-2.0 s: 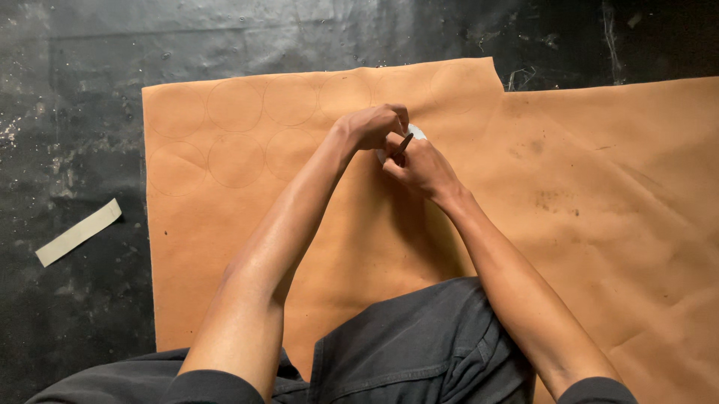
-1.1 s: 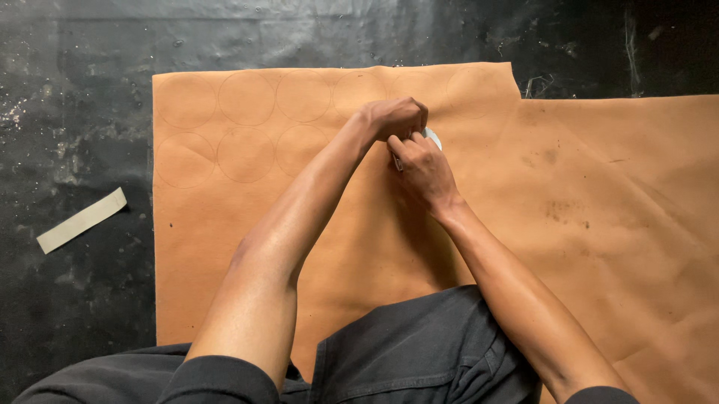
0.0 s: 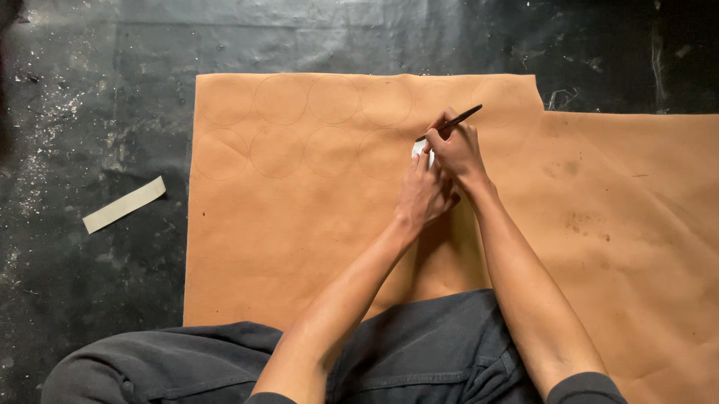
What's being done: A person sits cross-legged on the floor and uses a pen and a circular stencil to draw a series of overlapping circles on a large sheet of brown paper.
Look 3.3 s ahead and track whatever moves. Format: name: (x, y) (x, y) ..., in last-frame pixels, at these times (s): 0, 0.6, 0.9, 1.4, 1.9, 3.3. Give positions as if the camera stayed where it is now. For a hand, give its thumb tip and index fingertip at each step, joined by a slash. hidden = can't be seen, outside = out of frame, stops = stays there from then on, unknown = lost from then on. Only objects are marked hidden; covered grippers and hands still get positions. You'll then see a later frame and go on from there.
black pen: (449, 123) (441, 123) (438, 120) (449, 113) (466, 115) (568, 230)
white circular stencil: (437, 157) (437, 155) (437, 154) (438, 155) (438, 154) (502, 161)
left hand: (459, 195)/(450, 173) (462, 192)/(450, 174) (460, 190)/(448, 172) (459, 190)/(447, 168) (458, 186)/(454, 159) (514, 205)/(513, 165)
right hand: (431, 140)/(430, 140) (425, 142)/(427, 142) (423, 140)/(426, 141) (432, 131)/(435, 135) (450, 129)/(451, 131) (565, 224)/(552, 221)

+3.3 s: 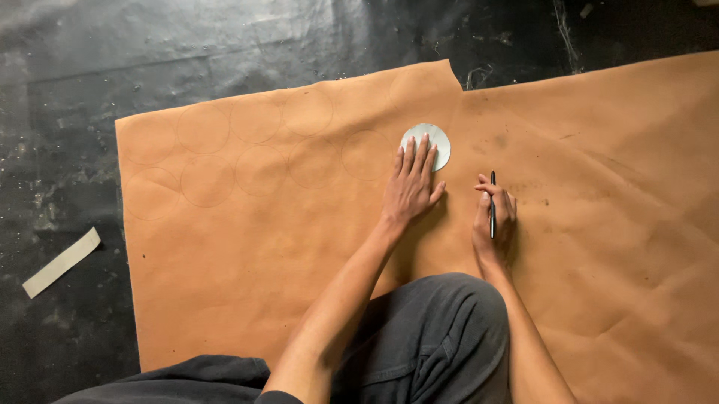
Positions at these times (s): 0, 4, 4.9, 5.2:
black pen: (492, 204) hidden (466, 100) (463, 93)
white circular stencil: (426, 148) (477, 158) (426, 132) (424, 134)
left hand: (446, 188)/(436, 150) (388, 272)/(390, 244) (452, 168)/(433, 139) (453, 167)/(434, 139)

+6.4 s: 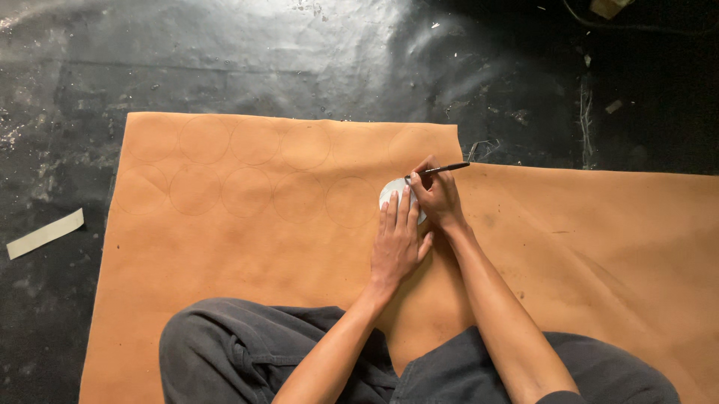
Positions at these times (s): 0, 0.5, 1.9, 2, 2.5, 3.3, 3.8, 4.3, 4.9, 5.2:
black pen: (437, 171) (438, 168) (452, 201) (450, 202) (428, 210) (406, 223) (396, 232) (472, 185) (396, 176) (392, 177)
left hand: (433, 239)/(418, 207) (411, 224)/(417, 205) (400, 225)/(413, 211) (398, 225)/(412, 212) (400, 225)/(410, 215) (393, 212)/(414, 217) (397, 207)/(414, 214) (416, 228)/(411, 212) (434, 248)/(417, 218) (424, 248)/(415, 220)
right hand: (415, 180)/(417, 180) (415, 183)/(418, 178) (430, 213)/(434, 213) (430, 217)/(434, 217) (419, 233)/(422, 231) (386, 238)/(391, 236) (382, 229)/(386, 230) (439, 190)/(443, 190) (380, 206)/(385, 202) (381, 208)/(387, 202)

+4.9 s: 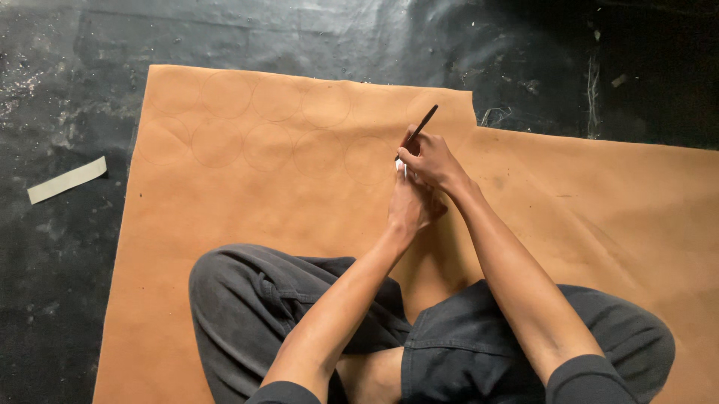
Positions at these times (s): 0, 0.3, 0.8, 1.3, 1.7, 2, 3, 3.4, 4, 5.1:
black pen: (417, 131) (412, 133) (405, 130) (416, 119) (433, 116) (444, 116) (476, 121) (560, 146) (536, 165) (527, 138)
white circular stencil: (418, 168) (419, 167) (418, 165) (420, 163) (421, 163) (421, 162) (420, 161) (456, 173) (475, 165) (476, 164)
left hand: (447, 205)/(431, 178) (438, 203)/(431, 178) (443, 205)/(433, 173) (441, 200)/(426, 170) (441, 196)/(429, 157) (440, 197)/(430, 158) (435, 194)/(429, 159) (467, 213)/(470, 176) (485, 210)/(491, 170) (479, 190)/(488, 166)
right hand: (399, 160)/(404, 158) (400, 164)/(405, 159) (398, 159)/(403, 155) (404, 145)/(406, 141) (414, 141)/(418, 138) (424, 141)/(428, 138) (455, 143)/(456, 141) (532, 160)/(524, 157) (520, 164)/(510, 158) (502, 149)/(502, 146)

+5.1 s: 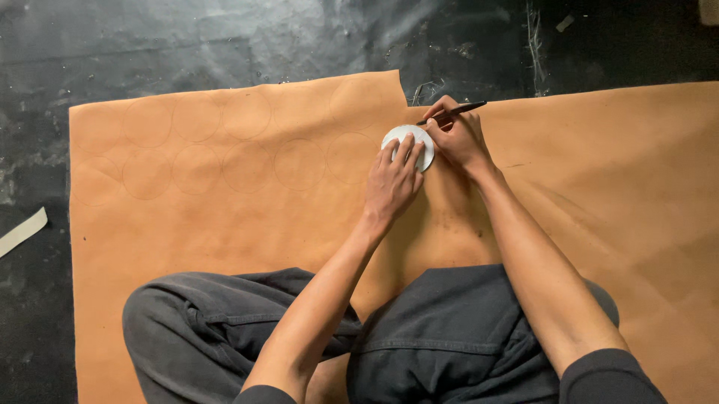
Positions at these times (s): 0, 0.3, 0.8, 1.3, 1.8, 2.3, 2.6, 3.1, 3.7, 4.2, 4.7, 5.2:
black pen: (452, 112) (445, 112) (442, 116) (437, 116) (443, 118) (451, 128) (453, 137) (438, 154) (422, 162) (399, 175) (385, 180) (462, 112)
left hand: (415, 176)/(421, 148) (413, 172)/(419, 149) (413, 171)/(420, 149) (414, 173)/(418, 146) (410, 171)/(419, 147) (410, 173)/(420, 147) (412, 174)/(420, 150) (412, 176)/(416, 158) (409, 170)/(411, 147) (410, 153)/(405, 147) (408, 148)/(405, 145) (409, 153)/(414, 150)
right hand: (428, 129)/(427, 126) (424, 126)/(425, 121) (423, 128)/(423, 124) (419, 130)/(421, 126) (426, 132)/(428, 130) (436, 142)/(438, 142) (438, 156)/(442, 155) (425, 177)/(426, 176) (406, 186)/(408, 181) (384, 183)/(391, 173) (385, 171)/(385, 174) (435, 122)/(436, 119)

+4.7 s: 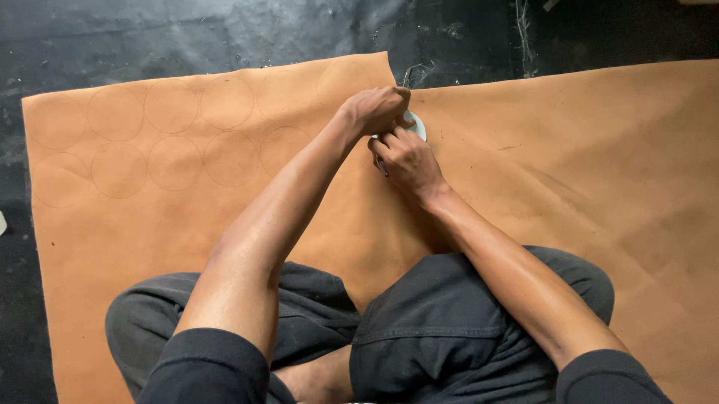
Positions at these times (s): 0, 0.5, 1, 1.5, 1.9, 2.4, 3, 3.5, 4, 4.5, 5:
black pen: (380, 163) (460, 88) (392, 100) (387, 103) (381, 96) (399, 79) (417, 79) (437, 84) (556, 90) (566, 104) (555, 102)
white circular stencil: (400, 134) (398, 133) (399, 138) (400, 137) (401, 137) (400, 135) (399, 133) (401, 131) (446, 136) (463, 127) (461, 126)
left hand: (401, 130)/(397, 126) (402, 135)/(407, 131) (430, 176)/(416, 151) (428, 178)/(417, 154) (432, 180)/(416, 149) (434, 167)/(408, 135) (430, 159)/(406, 129) (430, 163)/(411, 126) (464, 177)/(460, 139) (482, 167)/(477, 130) (484, 166)/(475, 128)
right hand: (379, 153)/(379, 157) (432, 99)/(434, 96) (379, 128)/(382, 129) (374, 134)/(379, 131) (372, 124)/(377, 121) (392, 106)/(395, 107) (410, 104)/(408, 102) (425, 106)/(428, 106) (522, 108)/(517, 103) (537, 113)/(534, 109) (525, 112)/(522, 108)

